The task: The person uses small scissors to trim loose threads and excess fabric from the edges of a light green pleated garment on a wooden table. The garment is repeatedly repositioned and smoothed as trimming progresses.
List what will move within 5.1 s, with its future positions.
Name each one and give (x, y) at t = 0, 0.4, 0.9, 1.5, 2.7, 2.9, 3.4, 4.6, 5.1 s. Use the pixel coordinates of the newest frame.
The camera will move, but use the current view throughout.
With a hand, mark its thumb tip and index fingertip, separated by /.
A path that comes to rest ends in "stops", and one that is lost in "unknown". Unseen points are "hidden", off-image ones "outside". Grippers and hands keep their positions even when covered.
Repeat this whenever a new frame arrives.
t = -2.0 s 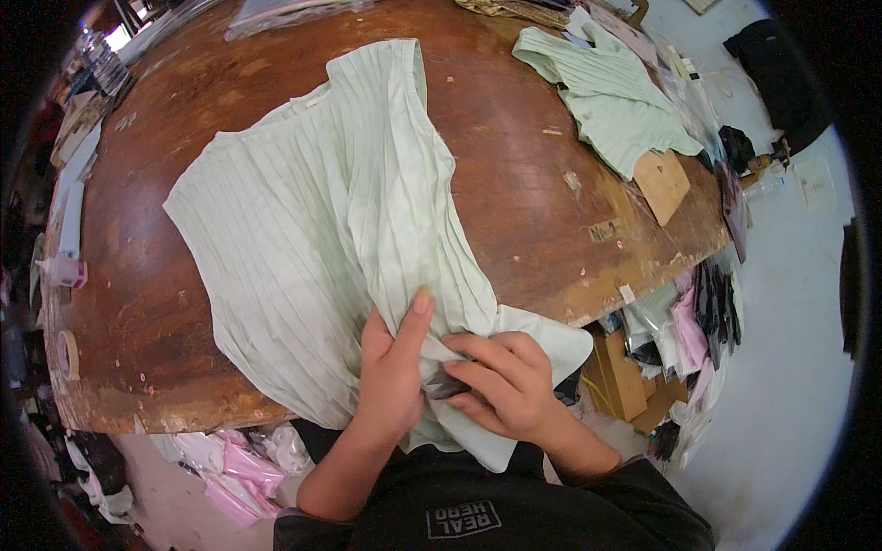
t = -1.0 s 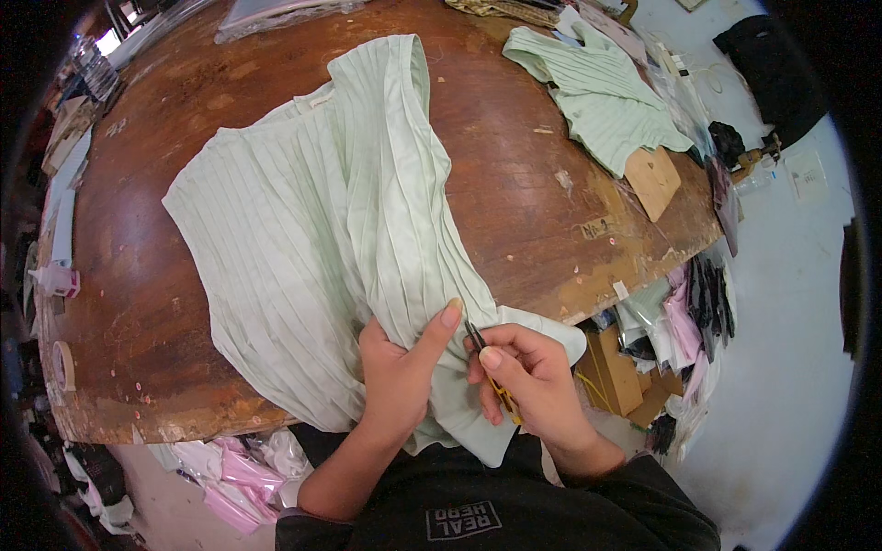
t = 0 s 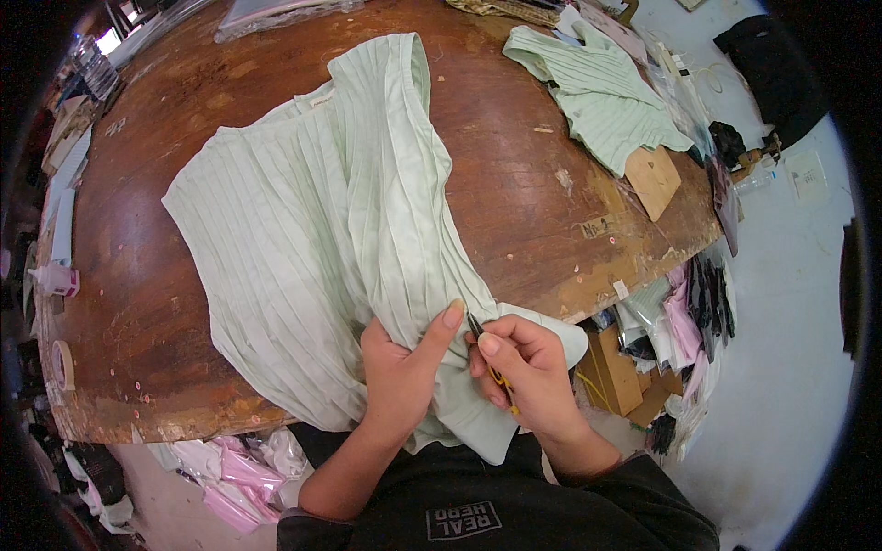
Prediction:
black and yellow thread snips: (489, 361) (487, 362) (517, 316) (492, 317) (506, 327) (457, 380) (491, 367) stops
left hand: (452, 306)/(443, 291) (452, 306)/(443, 291) (442, 303)/(432, 281) (438, 309)/(426, 279) (436, 312)/(430, 287) (431, 310)/(420, 284) (444, 306)/(432, 287) (445, 314)/(435, 295) (446, 315)/(436, 296)
right hand: (486, 338)/(471, 342) (479, 339)/(470, 342) (501, 333)/(516, 295) (484, 333)/(494, 296) (477, 346)/(497, 310) (449, 390)/(462, 354) (483, 381)/(475, 357) (481, 340)/(471, 350) (476, 341)/(472, 350)

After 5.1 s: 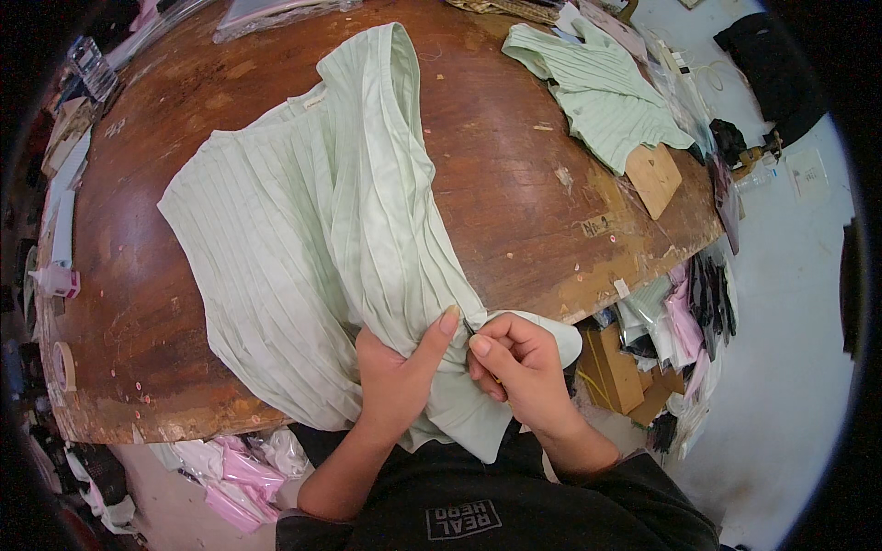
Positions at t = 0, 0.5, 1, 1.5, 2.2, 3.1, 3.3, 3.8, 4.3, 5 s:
light green pleated sleeveless top: (342, 241) (342, 242) (341, 242) (340, 241) (314, 246) (290, 254) (293, 254) (319, 244) (443, 212) (518, 212)
black and yellow thread snips: (487, 364) (497, 313) (488, 320) (474, 323) (475, 310) (464, 322) (461, 324) (480, 323) (549, 330) (615, 328)
left hand: (448, 314)/(438, 295) (441, 313)/(426, 288) (437, 313)/(423, 285) (439, 312)/(424, 285) (431, 305)/(417, 280) (412, 270)/(410, 255) (423, 271)/(422, 258) (447, 268)/(443, 256) (524, 265)/(502, 247) (558, 283)/(530, 252)
right hand: (478, 339)/(473, 349) (493, 329)/(504, 293) (479, 338)/(489, 302) (478, 335)/(485, 308) (467, 326)/(478, 301) (454, 337)/(464, 303) (453, 342)/(460, 307) (468, 338)/(481, 304) (533, 341)/(559, 309) (604, 337)/(613, 312)

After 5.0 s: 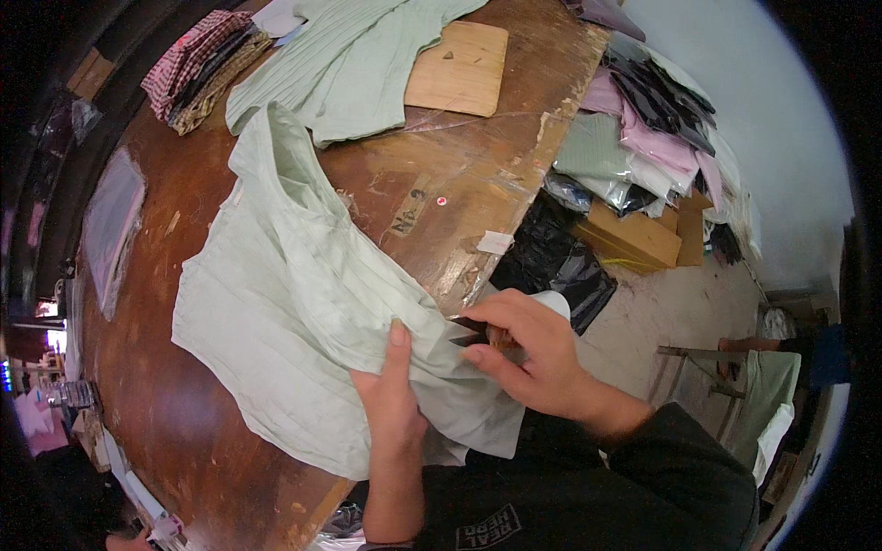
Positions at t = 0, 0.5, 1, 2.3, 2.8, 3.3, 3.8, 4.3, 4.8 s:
light green pleated sleeveless top: (317, 296) (321, 300) (317, 293) (315, 306) (312, 307) (314, 307) (312, 308) (281, 352) (236, 436)
black and yellow thread snips: (482, 333) (484, 370) (479, 369) (443, 341) (424, 349) (417, 351) (456, 340) (384, 391) (349, 501)
left hand: (398, 323)/(372, 299) (403, 339)/(376, 313) (405, 346)/(374, 320) (377, 347)/(389, 323) (377, 349)/(394, 324) (380, 350)/(392, 327) (379, 348)/(392, 324) (344, 382)/(335, 358) (288, 431)/(290, 408)
right hand: (470, 357)/(469, 315) (474, 334)/(446, 365) (460, 337)/(445, 368) (441, 358)/(431, 320) (428, 366)/(420, 335) (426, 364)/(417, 339) (431, 371)/(427, 315) (373, 406)/(353, 384) (342, 485)/(328, 484)

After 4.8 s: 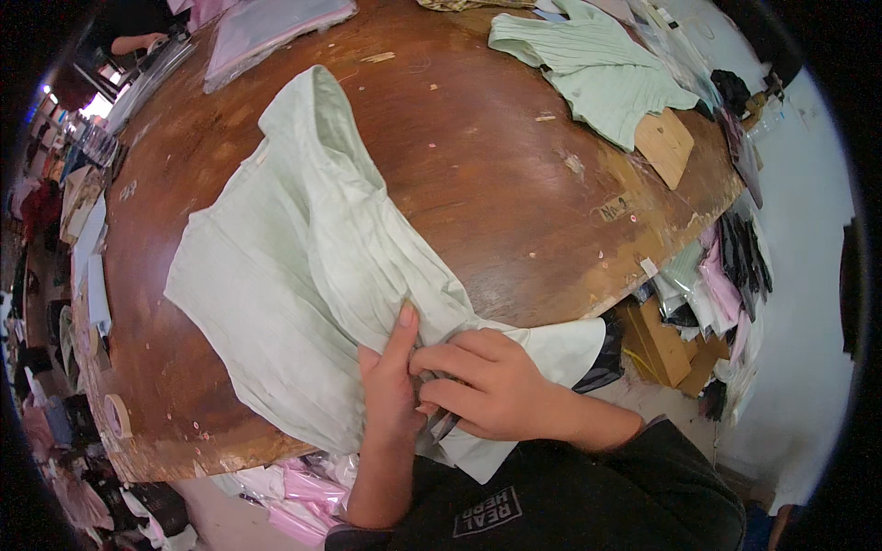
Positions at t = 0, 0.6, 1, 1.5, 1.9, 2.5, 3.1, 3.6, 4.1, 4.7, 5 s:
light green pleated sleeveless top: (331, 282) (333, 283) (334, 276) (336, 272) (334, 274) (337, 274) (337, 276) (345, 277) (355, 276) (333, 286) (323, 286)
black and yellow thread snips: (444, 422) (486, 383) (498, 345) (489, 335) (486, 345) (498, 359) (481, 376) (484, 370) (501, 380) (459, 399) (439, 395)
left hand: (413, 310)/(407, 294) (416, 296)/(398, 269) (428, 297)/(411, 275) (430, 296)/(419, 274) (431, 296)/(419, 274) (408, 291)/(409, 272) (405, 295)/(411, 274) (425, 297)/(408, 272) (417, 290)/(389, 261) (397, 320)/(404, 289) (396, 308)/(386, 287)
right hand: (437, 401)/(437, 390) (456, 375)/(449, 353) (465, 338)/(461, 315) (466, 334)/(453, 308) (467, 341)/(457, 323) (456, 350)/(466, 329) (451, 370)/(471, 353) (471, 368)/(460, 341) (477, 364)/(473, 335) (441, 374)/(424, 350) (437, 375)/(415, 351)

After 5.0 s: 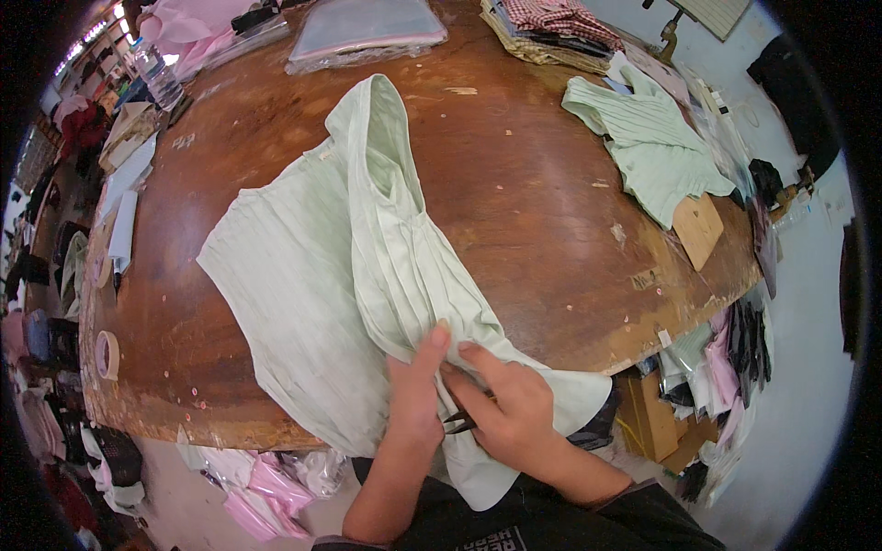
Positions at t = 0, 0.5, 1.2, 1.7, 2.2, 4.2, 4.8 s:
light green pleated sleeveless top: (372, 292) (321, 312) (340, 311) (407, 315) (405, 311) (364, 322) (372, 308)
black and yellow thread snips: (462, 420) (441, 438) (490, 335) (560, 293) (557, 298) (574, 288) (574, 287)
left hand: (440, 330)/(429, 309) (367, 346)/(381, 319) (344, 350)/(360, 313) (326, 338)/(283, 310) (359, 356)/(349, 321) (428, 398)/(420, 371) (318, 350)/(312, 338)
right hand: (463, 401)/(450, 374) (431, 419)/(415, 396) (449, 341)/(460, 340) (525, 285)/(527, 285) (520, 293)/(518, 303) (542, 280)/(537, 288) (540, 281)/(535, 289)

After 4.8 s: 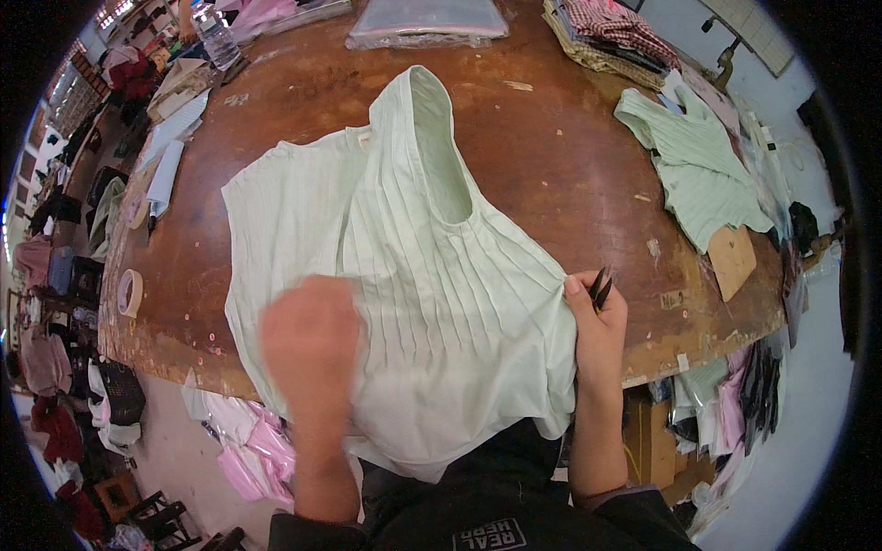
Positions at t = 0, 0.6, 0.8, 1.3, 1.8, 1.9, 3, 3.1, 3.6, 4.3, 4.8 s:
light green pleated sleeveless top: (400, 282) (397, 291) (382, 286) (357, 283) (363, 281) (362, 280) (385, 283) stops
black and yellow thread snips: (599, 291) (588, 297) (566, 328) (457, 440) (506, 357) (492, 360) (488, 377) (493, 374) (514, 376) (474, 357) (575, 318)
left hand: (340, 315)/(336, 301) (346, 324)/(336, 313) (426, 333)/(424, 333) (381, 293)/(410, 273) (368, 291)/(399, 268) (365, 293)/(397, 269) (355, 280)/(365, 261) (355, 280)/(366, 260) (357, 284)/(373, 263) stops
right hand: (567, 280)/(562, 287) (553, 289)/(554, 294) (530, 327)/(534, 317) (452, 439)/(434, 411) (469, 363)/(478, 323) (458, 363)/(464, 331) (479, 366)/(470, 331) (482, 364)/(472, 329) (479, 356)/(484, 322) (472, 341)/(460, 321) (537, 309)/(548, 294)

